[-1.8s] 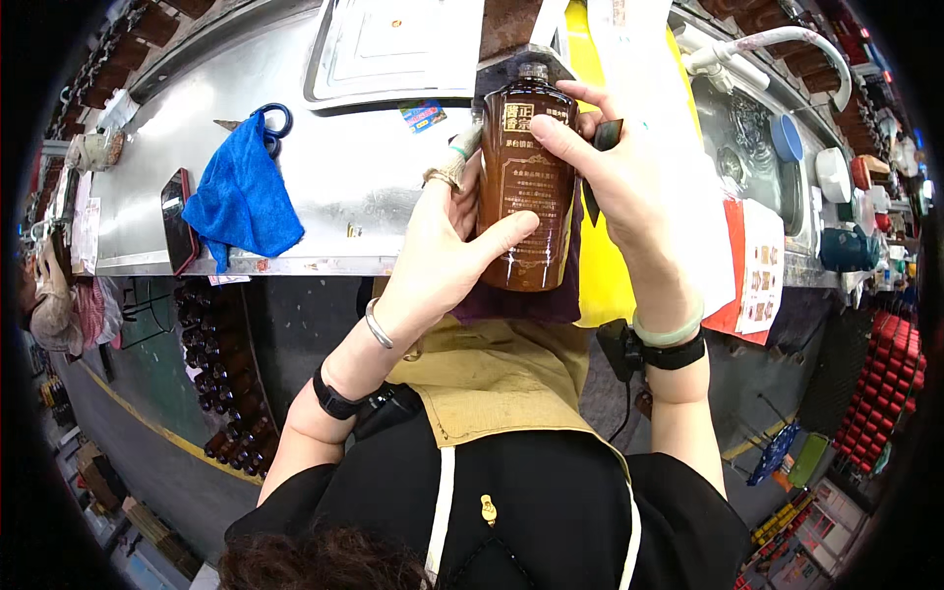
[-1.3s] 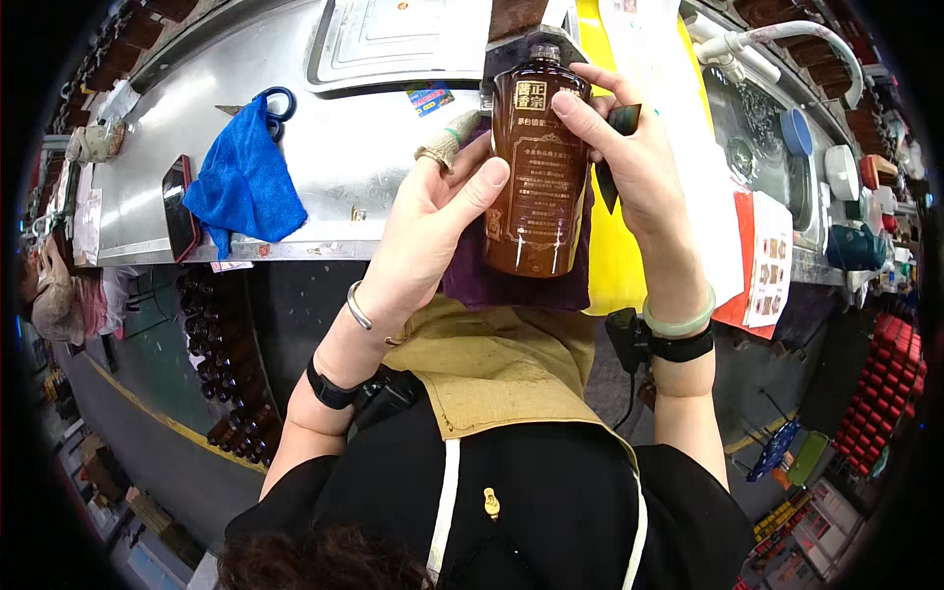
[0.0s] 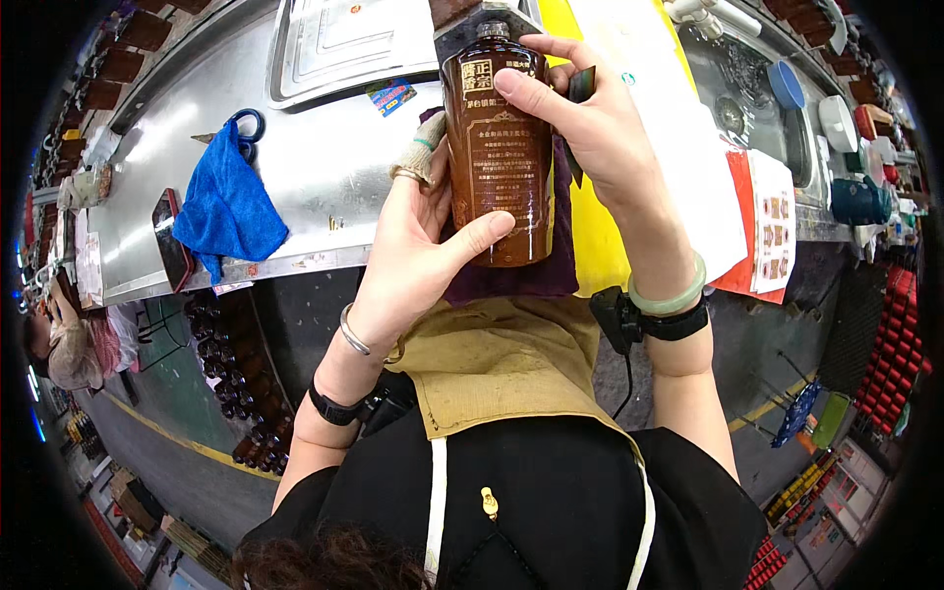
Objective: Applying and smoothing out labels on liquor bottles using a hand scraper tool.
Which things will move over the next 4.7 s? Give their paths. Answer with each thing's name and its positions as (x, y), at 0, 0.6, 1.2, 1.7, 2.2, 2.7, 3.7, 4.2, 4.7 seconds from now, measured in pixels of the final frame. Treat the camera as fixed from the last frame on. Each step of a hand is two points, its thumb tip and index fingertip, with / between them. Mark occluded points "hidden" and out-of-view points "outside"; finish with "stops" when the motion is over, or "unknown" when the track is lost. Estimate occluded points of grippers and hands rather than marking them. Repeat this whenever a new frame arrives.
dark green hand scraper: (577, 115) (579, 118) (584, 118) (585, 120) (581, 118) (581, 118) (591, 55) (598, 49) (605, 44)
left hand: (512, 220)/(449, 119) (526, 248)/(431, 127) (539, 291)/(433, 128) (486, 205)/(433, 133) (516, 227)/(443, 135) (516, 227)/(444, 134) (521, 230)/(447, 139) (504, 217)/(439, 135) (481, 70)/(465, 60)
right hand: (497, 83)/(520, 48) (502, 79)/(524, 46) (511, 73)/(523, 46) (510, 76)/(524, 49) (506, 83)/(522, 46) (505, 85)/(522, 46) (596, 62)/(592, 9) (533, 60)/(507, 47) (592, 70)/(592, 42)

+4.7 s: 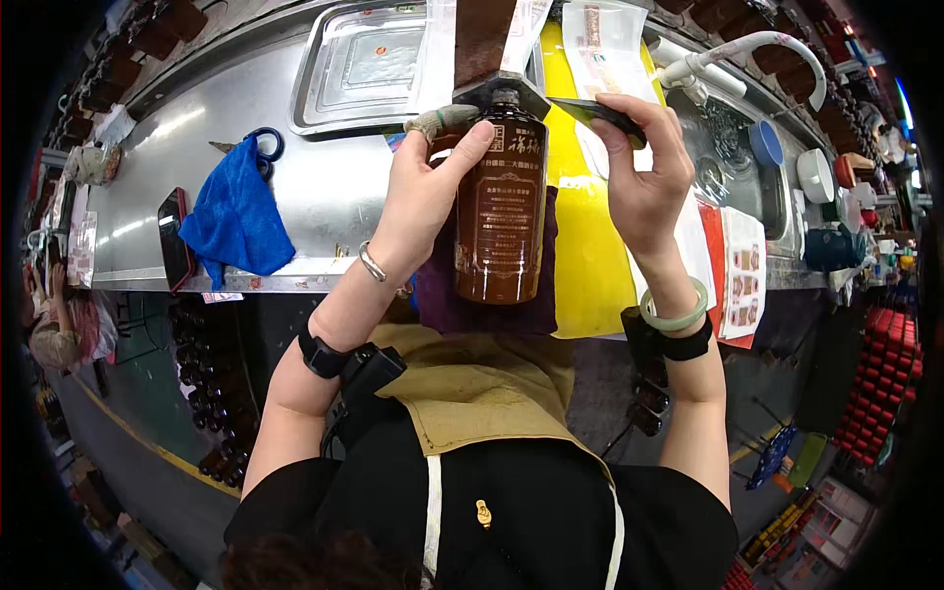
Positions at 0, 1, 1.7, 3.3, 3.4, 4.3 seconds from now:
dark green hand scraper: (596, 117) hidden (502, 145) (541, 223) (537, 231) (474, 268)
left hand: (489, 131)/(473, 118) (356, 141)/(416, 133) (376, 200)/(413, 113) (480, 281)/(453, 197) (481, 280)/(455, 197) (481, 285)/(435, 198)
right hand: (583, 138)/(584, 115) (507, 279)/(478, 274) (522, 130)/(512, 109) (573, 250)/(549, 233) (564, 271)/(538, 257) (515, 247)/(488, 237)

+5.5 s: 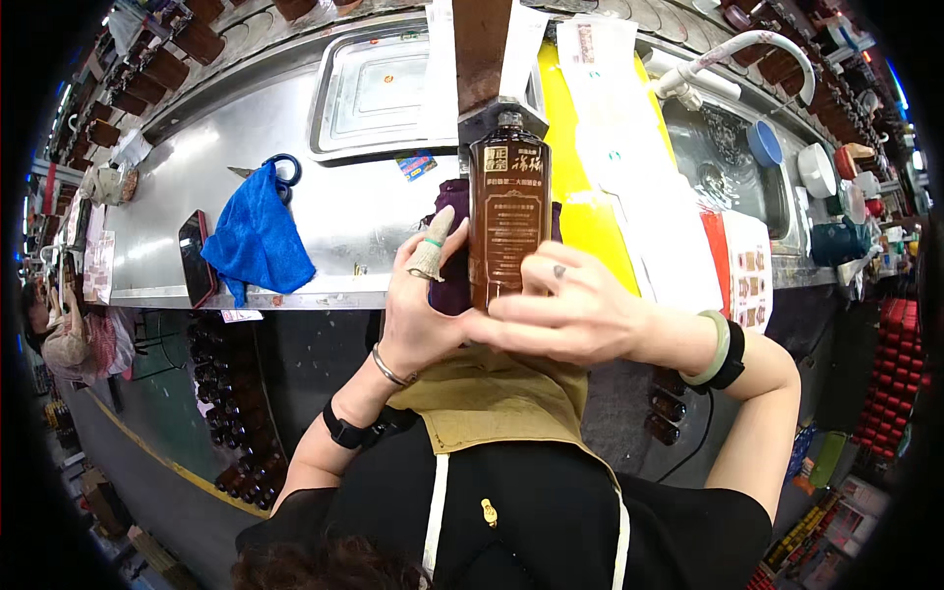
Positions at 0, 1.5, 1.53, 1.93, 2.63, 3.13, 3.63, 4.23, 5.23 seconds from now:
dark green hand scraper: hidden (509, 341) (524, 307) (540, 284) (551, 293) (517, 336) (525, 308) (595, 280) (477, 318)
left hand: (477, 297)/(452, 213) (480, 295)/(464, 220) (479, 294)/(463, 221) (479, 288)/(463, 215) (489, 301)/(503, 288) (481, 290)/(468, 223) (480, 293)/(476, 221) (492, 292)/(526, 272) (483, 300)/(458, 233)
right hand: (517, 290)/(491, 283) (540, 355)/(516, 353) (550, 331)/(529, 323) (553, 319)/(533, 307) (570, 311)/(560, 301) (555, 330)/(541, 321) (540, 347)/(519, 330) (598, 284)/(603, 271) (519, 291)/(494, 274)

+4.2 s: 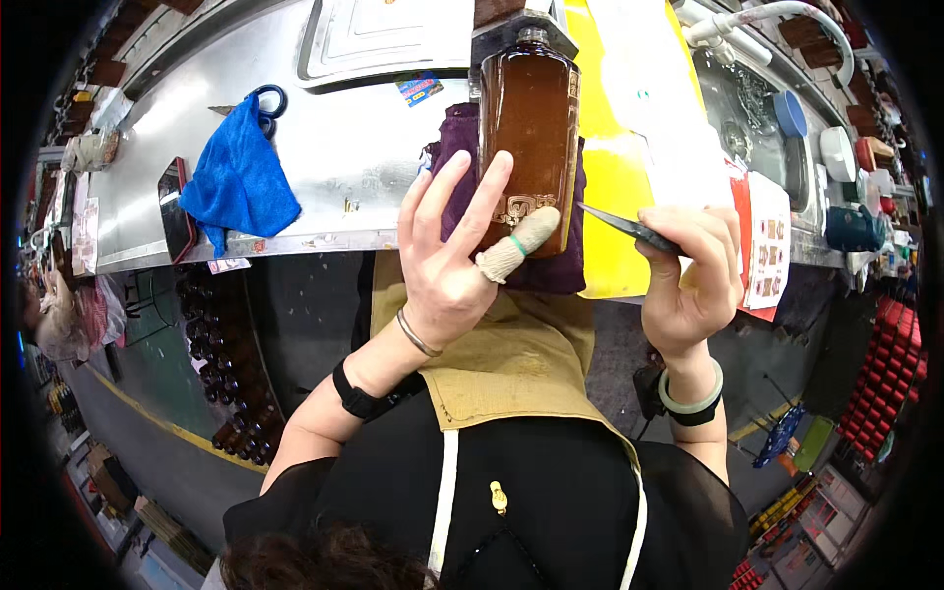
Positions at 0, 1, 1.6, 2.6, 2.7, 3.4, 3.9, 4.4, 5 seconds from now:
amber bottle with gold label: (528, 145) (530, 140) (529, 151) (528, 151) (533, 148) (527, 146) (524, 216) (676, 365) (646, 368)
dark green hand scraper: (631, 229) (489, 264) (577, 43) (537, 84) (520, 220) outside (699, 62) (782, 354) hidden
left hand: (504, 234)/(546, 212) (492, 243)/(468, 163) (485, 244)/(466, 156) (515, 246)/(458, 140) (512, 246)/(465, 142) (480, 189)/(430, 98) (523, 170)/(540, 149) (631, 445)/(720, 236) (496, 160)/(508, 116)
right hand: (633, 233)/(643, 219) (540, 234)/(513, 212) (584, 74)/(572, 50) (570, 109)/(554, 92) (564, 241)/(536, 235) (671, 4)/outside (636, 37)/(647, 53) (738, 364)/(750, 332) (660, 378)/(661, 378)

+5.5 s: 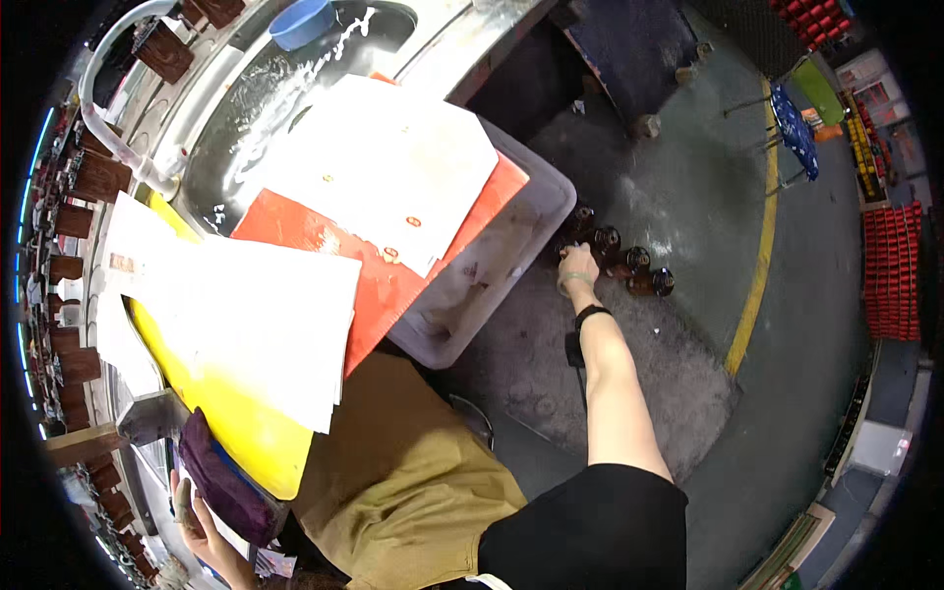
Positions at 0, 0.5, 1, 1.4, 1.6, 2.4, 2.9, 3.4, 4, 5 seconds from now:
dark green hand scraper: hidden hidden hidden hidden (321, 418) (261, 424) (250, 414) (199, 448) (233, 557) (225, 486)
plain amber bottle: hidden hidden hidden hidden hidden hidden (63, 322) (94, 449) (200, 541) (193, 464)
left hand: (197, 494)/(187, 476) (191, 492)/(182, 476) (187, 501)/(175, 487) (172, 502)/(161, 488) (151, 491)/(141, 477) (75, 363)/(59, 365) (72, 316)/(54, 321) unknown
right hand: (566, 256)/(567, 254) (560, 260)/(559, 257) (560, 305)/(557, 299) (405, 352)/(394, 346) (290, 386)/(273, 382) (241, 409)/(227, 402) (234, 398)/(224, 393) (188, 445)/(175, 440) (256, 572)/(171, 527) (246, 513)/(177, 441)

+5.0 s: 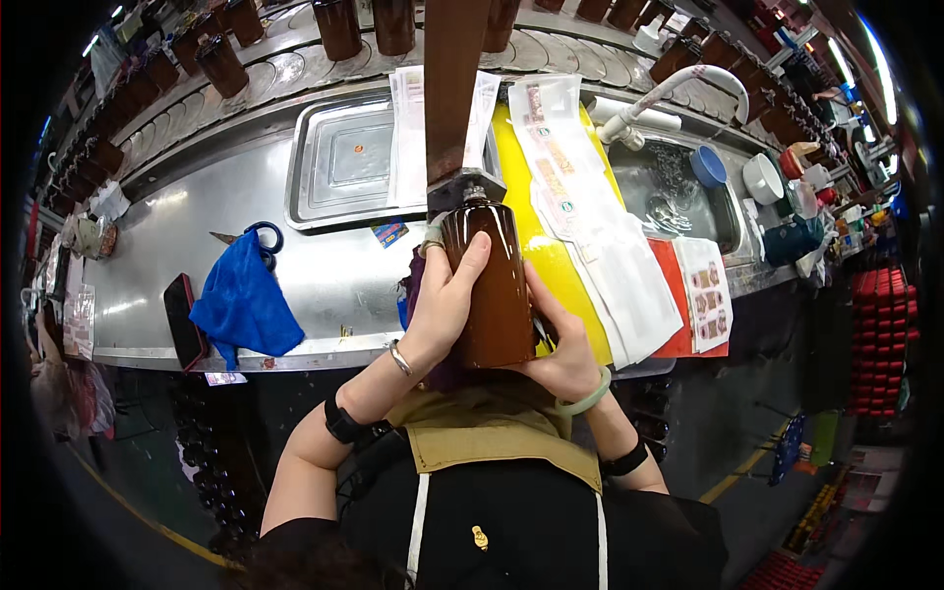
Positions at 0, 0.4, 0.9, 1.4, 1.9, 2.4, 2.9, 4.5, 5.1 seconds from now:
dark green hand scraper: (543, 333) (549, 328) (587, 224) (645, 232) hidden hidden hidden hidden (531, 218)
plain amber bottle: (488, 280) (475, 276) (474, 278) (470, 281) (462, 282) (458, 285) (468, 282) (479, 276) (481, 276)
gold character decal: hidden hidden hidden hidden hidden (676, 227) (644, 188) (542, 255) (488, 258)
left hand: (479, 236)/(468, 226) (480, 273)/(433, 226) (480, 353)/(438, 269) (466, 347)/(433, 265) (462, 348)/(425, 267) (464, 351)/(422, 266) (469, 347)/(432, 265) (481, 341)/(433, 255) (489, 294)/(433, 235)
right hand: (490, 358)/(524, 261) (517, 370)/(516, 277) (562, 222)/(560, 218) (627, 233)/(629, 228) (677, 269)/(683, 233) (671, 215)/(674, 213) (650, 179)/(651, 176) (578, 236)/(575, 226) (494, 219)/(489, 204)

